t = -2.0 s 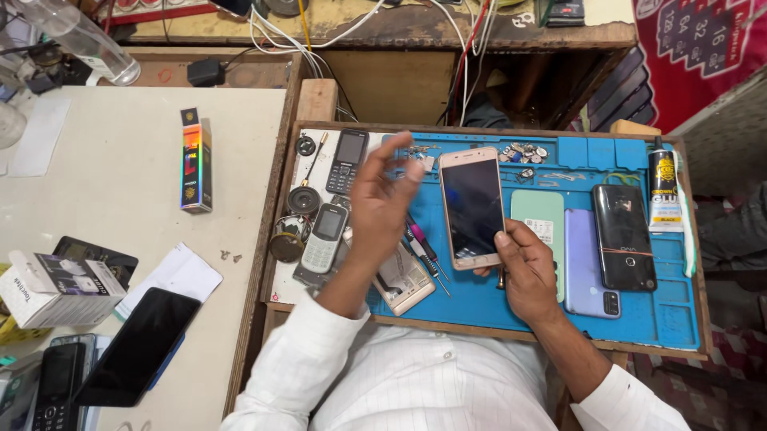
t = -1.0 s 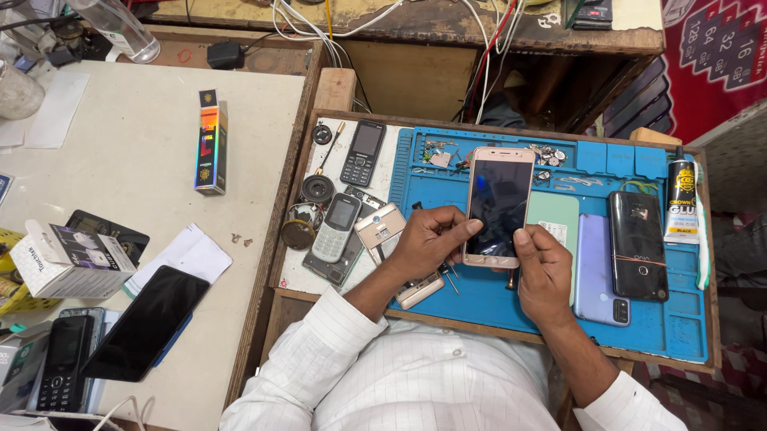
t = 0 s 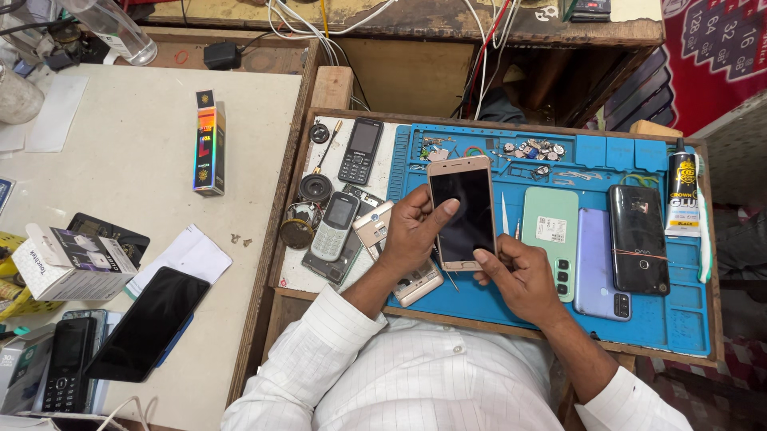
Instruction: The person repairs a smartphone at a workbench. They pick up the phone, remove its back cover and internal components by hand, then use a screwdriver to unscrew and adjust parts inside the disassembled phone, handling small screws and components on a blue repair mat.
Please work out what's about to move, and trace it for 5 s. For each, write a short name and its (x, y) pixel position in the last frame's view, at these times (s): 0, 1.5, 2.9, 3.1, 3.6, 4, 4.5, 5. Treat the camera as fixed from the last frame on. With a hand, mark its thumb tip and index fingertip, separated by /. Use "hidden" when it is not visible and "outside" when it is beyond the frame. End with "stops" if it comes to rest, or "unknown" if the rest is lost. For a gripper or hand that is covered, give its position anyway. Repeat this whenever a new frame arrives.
rose gold ASUS smartphone: (463, 213) (462, 229) (472, 225) (468, 224) (451, 215) (387, 200) (356, 186) (358, 185)
left hand: (454, 205)/(461, 199) (468, 255)/(471, 193) (456, 212)/(454, 199) (453, 210)/(452, 197) (471, 236)/(446, 179) (379, 177)/(393, 148) (338, 162)/(368, 132) (333, 161)/(370, 126)
right hand: (482, 254)/(494, 273) (465, 281)/(481, 217) (484, 253)/(472, 243) (480, 250)/(474, 255) (453, 272)/(463, 249) (478, 255)/(482, 243) (489, 255)/(499, 241) (447, 275)/(439, 250)

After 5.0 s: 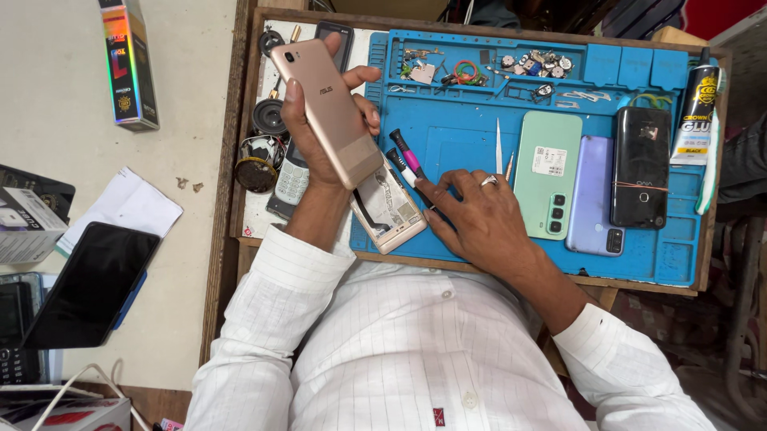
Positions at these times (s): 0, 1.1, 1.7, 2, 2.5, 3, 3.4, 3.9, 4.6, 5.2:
rose gold ASUS smartphone: (327, 114) (437, 149) (456, 152) (462, 151) (477, 150) (482, 143) (468, 152) (461, 156) (459, 158) (443, 159)
pink and black screwdriver: (410, 159) (510, 136) stops
left hand: (294, 84)/(338, 37) (438, 128)/(417, 67) (467, 160)/(442, 81) (474, 167)/(448, 86) (466, 154)/(437, 79) (458, 140)/(434, 77) (440, 138)/(427, 81) (427, 144)/(420, 91) (428, 145)/(419, 93) (411, 146)/(403, 96)
right hand: (430, 213)/(423, 187) (437, 231)/(454, 157) (454, 220)/(468, 147) (456, 213)/(471, 143) (499, 177)/(472, 147) (501, 166)/(483, 146) (481, 182)/(468, 155) (469, 195)/(462, 154) (469, 196)/(461, 156) (460, 198)/(450, 161)

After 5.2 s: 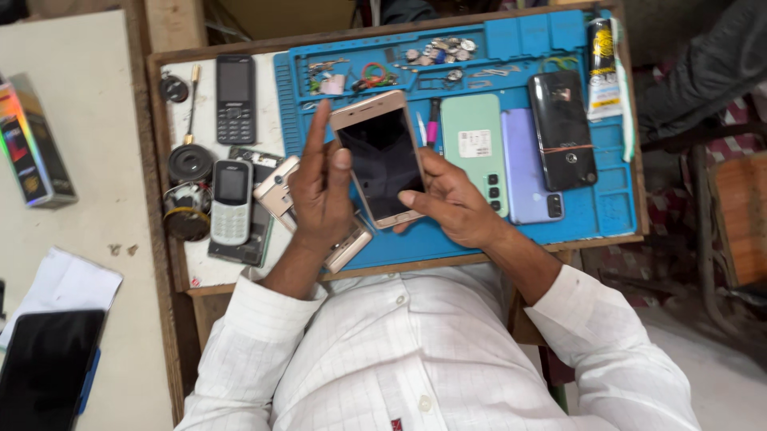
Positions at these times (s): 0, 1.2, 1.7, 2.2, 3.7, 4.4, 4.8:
rose gold ASUS smartphone: (380, 160) (382, 157) (403, 131) (372, 158) (391, 145) stops
white Nokia keypad phone: (231, 201) (231, 201) (231, 201) (236, 200) (268, 115) stops
green-edged phone with exposed internals: (248, 230) (248, 230) (248, 230) (248, 230) (251, 210) (265, 207) (262, 217)
gold phone with open battery bay: (309, 213) (309, 213) (309, 213) (309, 213) (322, 205) (342, 174) (343, 174)
left hand: (344, 156)/(324, 109) (344, 153)/(325, 104) (342, 142)/(309, 91) (250, 175)/(226, 143) (254, 200)/(235, 167) (294, 206)/(255, 149) (294, 211)/(229, 135)
right hand: (406, 195)/(389, 160) (408, 190)/(392, 155) (413, 172)/(437, 114) (403, 190)/(371, 180) (356, 264)/(347, 226) (355, 239)/(378, 206) (360, 236)/(374, 206)

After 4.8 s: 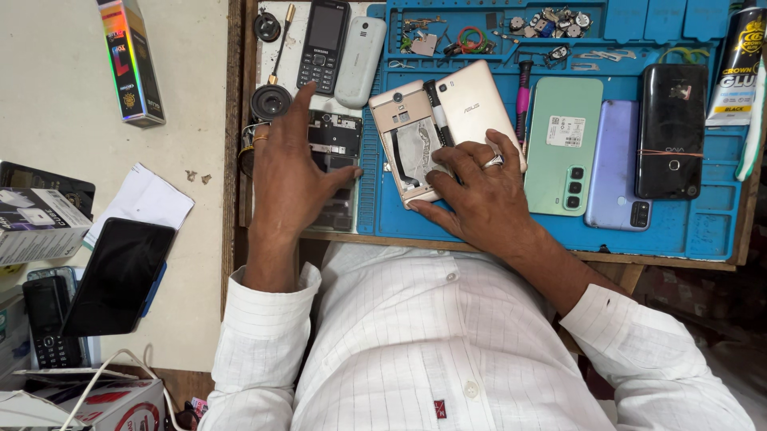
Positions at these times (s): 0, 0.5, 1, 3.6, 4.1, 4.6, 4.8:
rose gold ASUS smartphone: (476, 114) (476, 114) (476, 114) (463, 151) (462, 165) (456, 142) (472, 130)
green-edged phone with exposed internals: (332, 170) (271, 122) (239, 104) hidden hidden (323, 125) (318, 112)
gold phone with open battery bay: (411, 144) (411, 148) (420, 135) (400, 171) stops
left hand: (353, 172)/(307, 85) (282, 103)/(213, 49) (233, 89)/(157, 52) unknown
right hand: (412, 210)/(433, 182) (406, 216)/(405, 198) (423, 210)/(436, 186) (482, 124)/(489, 125) (429, 85)/(436, 77) (450, 187)/(445, 150) (460, 177)/(464, 141)

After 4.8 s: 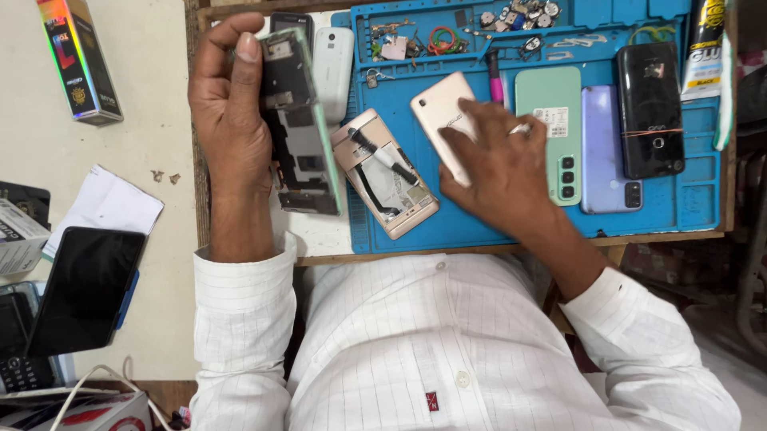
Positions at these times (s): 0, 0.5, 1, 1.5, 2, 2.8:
rose gold ASUS smartphone: (453, 126) (460, 131) (460, 131) (460, 131) (445, 127) (489, 128)
green-edged phone with exposed internals: (297, 122) (339, 162) (291, 145) (383, 148) (358, 160) (358, 148)
gold phone with open battery bay: (383, 175) (390, 188) (349, 204) stops
black and white screwdriver: (385, 157) (396, 165) (371, 183) (435, 153) (421, 219) (421, 219)
left hand: (250, 47)/(260, 29) (312, 85)/(316, 64) (253, 83)/(235, 45) (354, 106)/(336, 63) (340, 106)/(332, 74) (317, 103)/(310, 71)
right hand: (445, 174)/(445, 138) (403, 190)/(405, 158) (379, 194)/(370, 175) (443, 191)/(443, 166) (424, 145)/(427, 97) (569, 76)/(564, 62)

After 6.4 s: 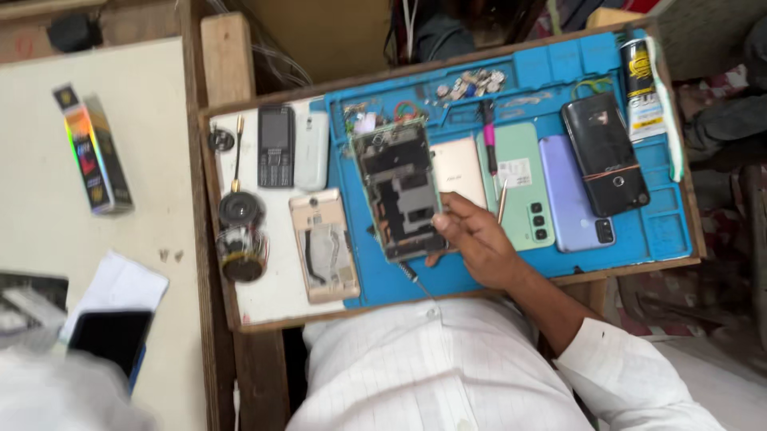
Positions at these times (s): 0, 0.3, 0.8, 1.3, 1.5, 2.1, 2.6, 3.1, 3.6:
left hand: (80, 408)/outside (227, 178)/(164, 123) (374, 147)/(377, 150) (364, 137)/(378, 149) (358, 139)/(377, 152) (372, 145)/(382, 143) (373, 160)/(381, 120) (375, 164)/(349, 97) (391, 170)/(372, 105)
right hand: (441, 218)/(417, 201) (446, 214)/(424, 198) (437, 222)/(417, 205) (437, 217)/(421, 184) (438, 218)/(423, 181) (437, 223)/(424, 185) (440, 223)/(427, 189) (444, 216)/(428, 187) (449, 210)/(436, 176)

